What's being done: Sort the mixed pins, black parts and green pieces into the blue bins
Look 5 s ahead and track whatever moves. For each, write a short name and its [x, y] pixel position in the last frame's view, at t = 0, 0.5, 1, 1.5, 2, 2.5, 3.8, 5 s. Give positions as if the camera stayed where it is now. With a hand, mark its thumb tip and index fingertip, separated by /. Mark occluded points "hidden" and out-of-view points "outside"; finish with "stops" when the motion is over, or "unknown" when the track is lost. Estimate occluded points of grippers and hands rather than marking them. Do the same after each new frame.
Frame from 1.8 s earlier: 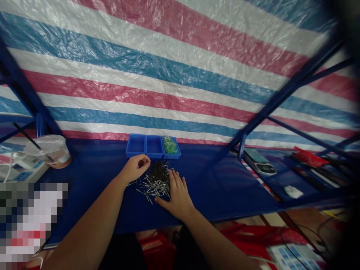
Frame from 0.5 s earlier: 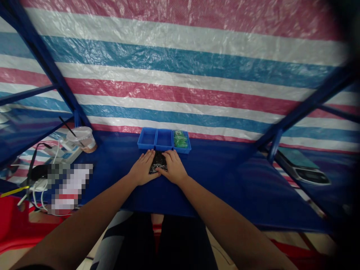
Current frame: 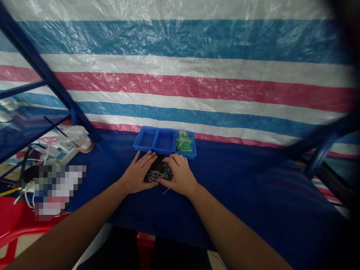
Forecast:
silver pin: hidden hidden hidden [162, 154] [155, 141] [147, 137] [158, 148] [148, 155]
left hand: [157, 183]/[158, 158] [166, 163]/[165, 160] [158, 163]/[160, 164] [158, 160]/[160, 160] [150, 147]/[150, 150] [143, 140]/[143, 144] [151, 151]/[152, 154] [143, 143]/[143, 143]
right hand: [159, 180]/[163, 163] [172, 186]/[171, 181] [168, 177]/[166, 178] [161, 150]/[162, 152] [166, 152]/[170, 153] [167, 152]/[170, 153] [165, 157]/[165, 150] [168, 164]/[165, 164]

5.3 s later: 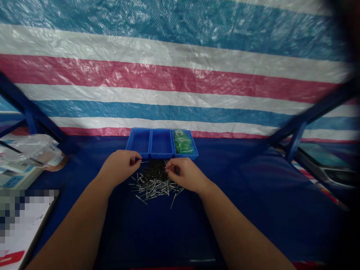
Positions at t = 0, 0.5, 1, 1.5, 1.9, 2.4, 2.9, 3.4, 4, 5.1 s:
left hand: [140, 160]/[143, 159] [139, 164]/[140, 166] [138, 166]/[138, 168] [140, 167]/[139, 168] [139, 164]/[138, 167] [139, 164]/[138, 167] [140, 150]/[141, 149] [139, 152]/[139, 148] [145, 156]/[148, 154] [148, 172]/[154, 171]

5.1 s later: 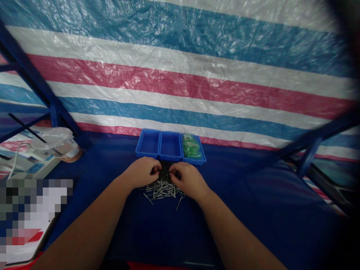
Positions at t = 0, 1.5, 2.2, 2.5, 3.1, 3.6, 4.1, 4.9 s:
black screw: hidden hidden hidden hidden hidden hidden [167, 163] [174, 158]
left hand: [156, 173]/[161, 172] [159, 168]/[164, 168] [160, 169]/[164, 169] [163, 167]/[166, 168] [160, 171]/[163, 168] [158, 172]/[161, 170] [162, 165]/[164, 164] [162, 167]/[159, 165]
right hand: [173, 174]/[170, 173] [182, 158]/[181, 158] [176, 163]/[175, 162] [172, 169]/[168, 166] [177, 160]/[178, 152] [174, 166]/[172, 164] [171, 170]/[168, 164] [175, 161]/[177, 158]

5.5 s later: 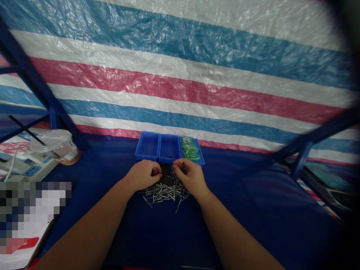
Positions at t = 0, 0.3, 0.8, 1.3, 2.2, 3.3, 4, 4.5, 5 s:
left hand: [161, 176]/[160, 175] [160, 172]/[161, 173] [165, 172]/[167, 170] [162, 177]/[162, 173] [155, 176]/[159, 176] [154, 175]/[160, 172] stops
right hand: [174, 166]/[173, 164] [172, 169]/[171, 168] [171, 169]/[170, 168] [175, 163]/[176, 155] [172, 171]/[169, 170] [172, 174]/[167, 174] [179, 160]/[178, 159] [174, 172]/[170, 169] [174, 172]/[169, 172]

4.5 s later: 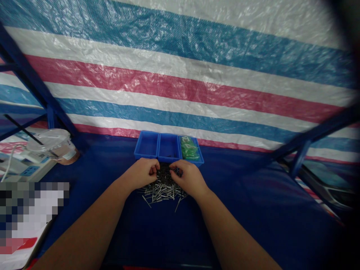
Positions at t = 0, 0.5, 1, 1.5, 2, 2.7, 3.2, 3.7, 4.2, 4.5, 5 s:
silver pin: hidden hidden hidden hidden hidden hidden hidden hidden [169, 168] [155, 149] [154, 150]
left hand: [153, 175]/[159, 172] [153, 175]/[159, 171] [159, 168]/[159, 164] [159, 166]/[159, 162] [161, 166]/[159, 162] [159, 173]/[162, 172] [163, 183]/[165, 181] [164, 179]/[167, 176] [165, 171]/[165, 173] [155, 153]/[152, 159] [153, 152]/[146, 161]
right hand: [173, 171]/[170, 168] [173, 171]/[169, 171] [177, 163]/[173, 163] [179, 159]/[176, 157] [167, 172]/[165, 165] [178, 160]/[176, 157] [177, 172]/[172, 171] [175, 175]/[172, 176] [174, 170]/[173, 167] [174, 180]/[171, 177] [175, 182]/[168, 181]

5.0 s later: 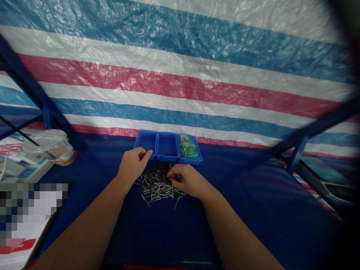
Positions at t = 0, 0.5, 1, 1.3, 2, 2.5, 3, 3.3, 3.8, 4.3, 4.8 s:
silver pin: hidden hidden [168, 166] [152, 147] hidden hidden hidden hidden hidden hidden hidden
silver pin: hidden hidden hidden hidden hidden [170, 167] [150, 148] [152, 151] hidden hidden hidden
silver pin: hidden hidden hidden hidden hidden hidden hidden hidden hidden [166, 165] [151, 151]
left hand: [151, 151]/[145, 160] [163, 167]/[162, 168] [164, 170]/[163, 172] [151, 152]/[149, 156] [161, 163]/[159, 166] [164, 170]/[163, 173] [149, 151]/[146, 157] [148, 152]/[144, 157] [159, 164]/[157, 167] [159, 163]/[160, 165] [147, 152]/[146, 154]
right hand: [174, 180]/[167, 179] [174, 172]/[171, 172] [173, 166]/[173, 162] [176, 187]/[175, 183] [175, 186]/[175, 187] [175, 169]/[175, 167] [175, 172]/[175, 173] [176, 173]/[175, 172] [177, 172]/[175, 171] [174, 169]/[173, 169] [181, 181]/[178, 176]

